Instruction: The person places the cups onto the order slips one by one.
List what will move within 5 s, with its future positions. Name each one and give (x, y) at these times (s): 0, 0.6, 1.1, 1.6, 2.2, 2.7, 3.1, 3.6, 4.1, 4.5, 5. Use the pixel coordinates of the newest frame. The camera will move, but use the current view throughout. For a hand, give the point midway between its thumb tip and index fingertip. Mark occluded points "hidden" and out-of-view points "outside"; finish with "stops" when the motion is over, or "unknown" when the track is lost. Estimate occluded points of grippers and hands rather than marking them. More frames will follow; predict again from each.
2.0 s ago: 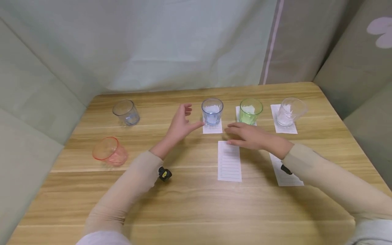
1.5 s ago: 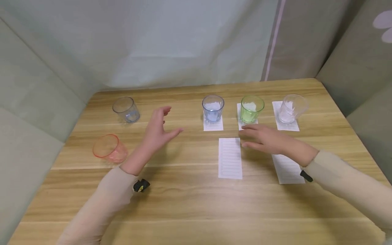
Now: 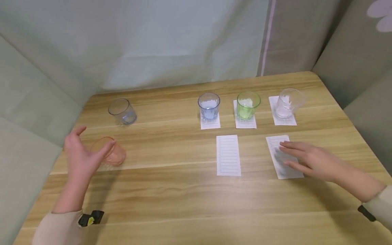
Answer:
pink translucent cup: (111, 152) (111, 152) (107, 151) (108, 150) (111, 147) (124, 137) (146, 133) (176, 129) (203, 122) (222, 122) (252, 126)
white lined order slip: (284, 157) (284, 157) (284, 157) (276, 154) (272, 151) stops
left hand: (91, 135) (89, 143) (94, 149) (99, 149) (103, 146) (121, 137) (142, 132) (172, 128) (200, 123) (219, 121) (247, 127)
right hand: (275, 158) (291, 173) (296, 178) (291, 178) (286, 176) (285, 177) (285, 177) (285, 178) (285, 178) (283, 177) (282, 177)

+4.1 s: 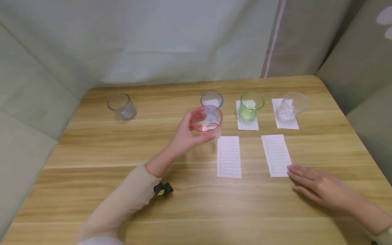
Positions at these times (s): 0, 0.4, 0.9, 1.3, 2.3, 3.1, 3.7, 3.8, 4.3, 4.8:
pink translucent cup: (207, 122) (226, 122) (255, 128) (278, 138) (286, 148) stops
left hand: (203, 122) (222, 122) (250, 129) (271, 138) (280, 147) (280, 146) (263, 144) (259, 145) (235, 138) (192, 114)
right hand: (286, 182) (284, 181) (283, 181) (283, 181) (283, 182) (284, 181) (277, 179) (274, 179) (258, 178) (246, 170)

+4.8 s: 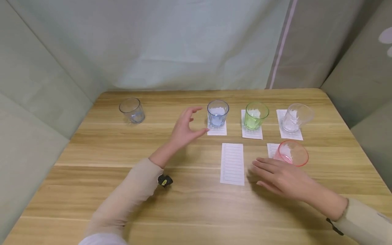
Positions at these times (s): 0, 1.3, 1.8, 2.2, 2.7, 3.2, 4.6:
gray-blue translucent cup: (132, 110) (132, 110) (132, 110) (132, 110) (132, 110) (133, 112) (164, 121)
left hand: (199, 119) (126, 96) (120, 100) (122, 107) (124, 107) (124, 109) (155, 119)
right hand: (249, 176) (239, 185) (239, 186) (238, 190) stops

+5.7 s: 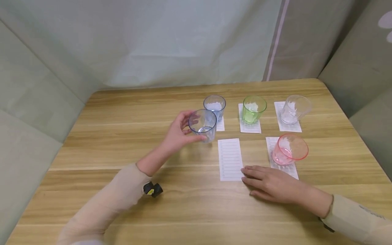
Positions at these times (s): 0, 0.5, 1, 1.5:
gray-blue translucent cup: (203, 125) (219, 129) (230, 139) (231, 146)
left hand: (193, 124) (211, 128) (221, 137) (222, 145)

